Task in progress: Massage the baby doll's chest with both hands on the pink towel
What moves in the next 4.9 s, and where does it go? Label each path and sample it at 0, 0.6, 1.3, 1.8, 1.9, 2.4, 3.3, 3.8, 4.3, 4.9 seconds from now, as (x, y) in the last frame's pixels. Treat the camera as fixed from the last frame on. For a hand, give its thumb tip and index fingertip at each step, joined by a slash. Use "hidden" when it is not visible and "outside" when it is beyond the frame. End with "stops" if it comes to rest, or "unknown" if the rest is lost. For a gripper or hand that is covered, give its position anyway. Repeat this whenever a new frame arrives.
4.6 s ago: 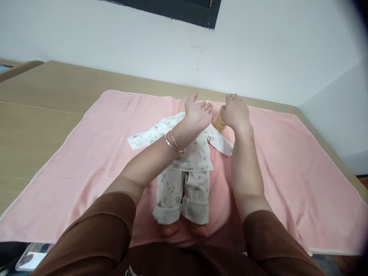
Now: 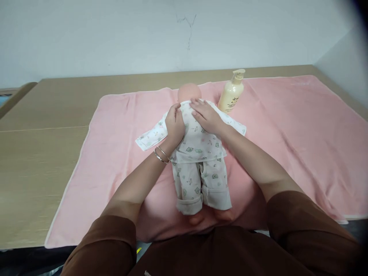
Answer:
left hand: (178, 110)/(182, 106) (177, 107)/(182, 107) (179, 107)/(184, 107) (190, 111)/(190, 108) (189, 111)/(188, 110) (188, 111)/(186, 115) (187, 110)/(185, 113) (187, 111)/(183, 107) (189, 112)/(184, 113) (188, 111)/(184, 113)
right hand: (190, 112)/(188, 105) (191, 115)/(191, 104) (190, 122)/(184, 113) (194, 114)/(200, 107) (194, 115)/(198, 110) (193, 117)/(198, 112) (191, 112)/(199, 109) (196, 105)/(200, 96) (194, 110)/(199, 111) (193, 109)/(197, 113)

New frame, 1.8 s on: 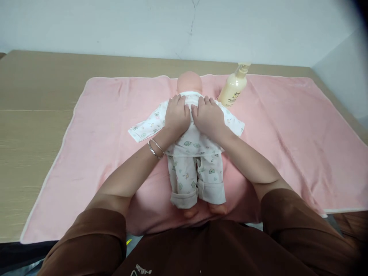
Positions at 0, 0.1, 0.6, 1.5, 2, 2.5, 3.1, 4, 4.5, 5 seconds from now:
left hand: (189, 103)/(189, 99) (188, 102)/(187, 102) (187, 102)/(184, 106) (186, 101)/(183, 105) (186, 102)/(182, 98) (188, 103)/(182, 105) (187, 102)/(182, 105) (187, 103)/(183, 108) (186, 102)/(182, 106) (185, 101)/(182, 105)
right hand: (193, 106)/(199, 99) (193, 107)/(198, 102) (192, 109)/(198, 104) (190, 104)/(198, 102) (196, 96)/(200, 88) (193, 102)/(198, 104) (193, 101)/(196, 105) (191, 107)/(195, 107) (189, 102)/(196, 106) (189, 103)/(194, 106)

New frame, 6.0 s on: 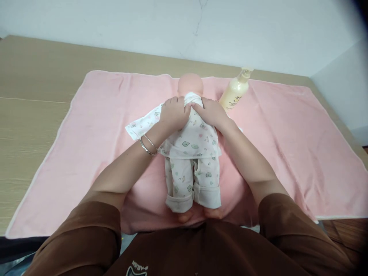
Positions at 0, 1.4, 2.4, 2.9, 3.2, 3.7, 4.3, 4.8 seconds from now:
left hand: (188, 103)/(184, 103) (188, 103)/(182, 105) (192, 112)/(188, 109) (186, 100)/(180, 104) (191, 107)/(184, 105) (189, 104)/(183, 104) (187, 104)/(182, 106) (187, 108)/(185, 105)
right hand: (192, 102)/(197, 106) (193, 106)/(198, 110) (201, 99)/(199, 100) (195, 103)/(196, 104) (196, 102)/(198, 106) (197, 102)/(197, 107) (197, 106)/(197, 106) (195, 109)/(197, 100)

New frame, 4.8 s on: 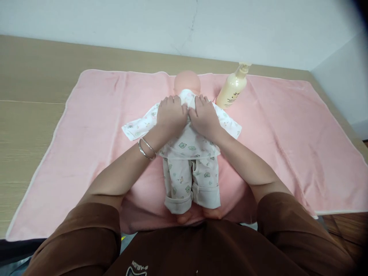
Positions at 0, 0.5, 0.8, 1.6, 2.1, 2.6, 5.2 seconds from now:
baby doll in white patterned pajamas: (190, 146) (188, 147) (186, 148) (188, 148) (203, 145) stops
left hand: (184, 106)/(182, 103) (179, 104)/(178, 104) (180, 103)/(183, 104) (174, 90)/(176, 84) (181, 101)/(182, 98) (227, 63)/(225, 59) unknown
right hand: (192, 107)/(194, 98) (186, 114)/(183, 100) (195, 103)/(192, 88) (183, 118)/(178, 104) (206, 99)/(200, 86) (268, 59)/(262, 45) unknown

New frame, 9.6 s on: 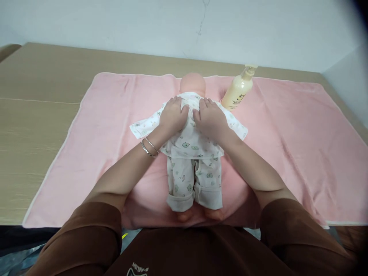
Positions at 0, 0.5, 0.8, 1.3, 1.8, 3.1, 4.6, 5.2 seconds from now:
left hand: (187, 107)/(184, 100) (187, 109)/(186, 101) (187, 106)/(185, 99) (189, 106)/(184, 99) (184, 109)/(186, 108) (187, 104)/(186, 103) (192, 109)/(190, 103) (188, 106)/(188, 99)

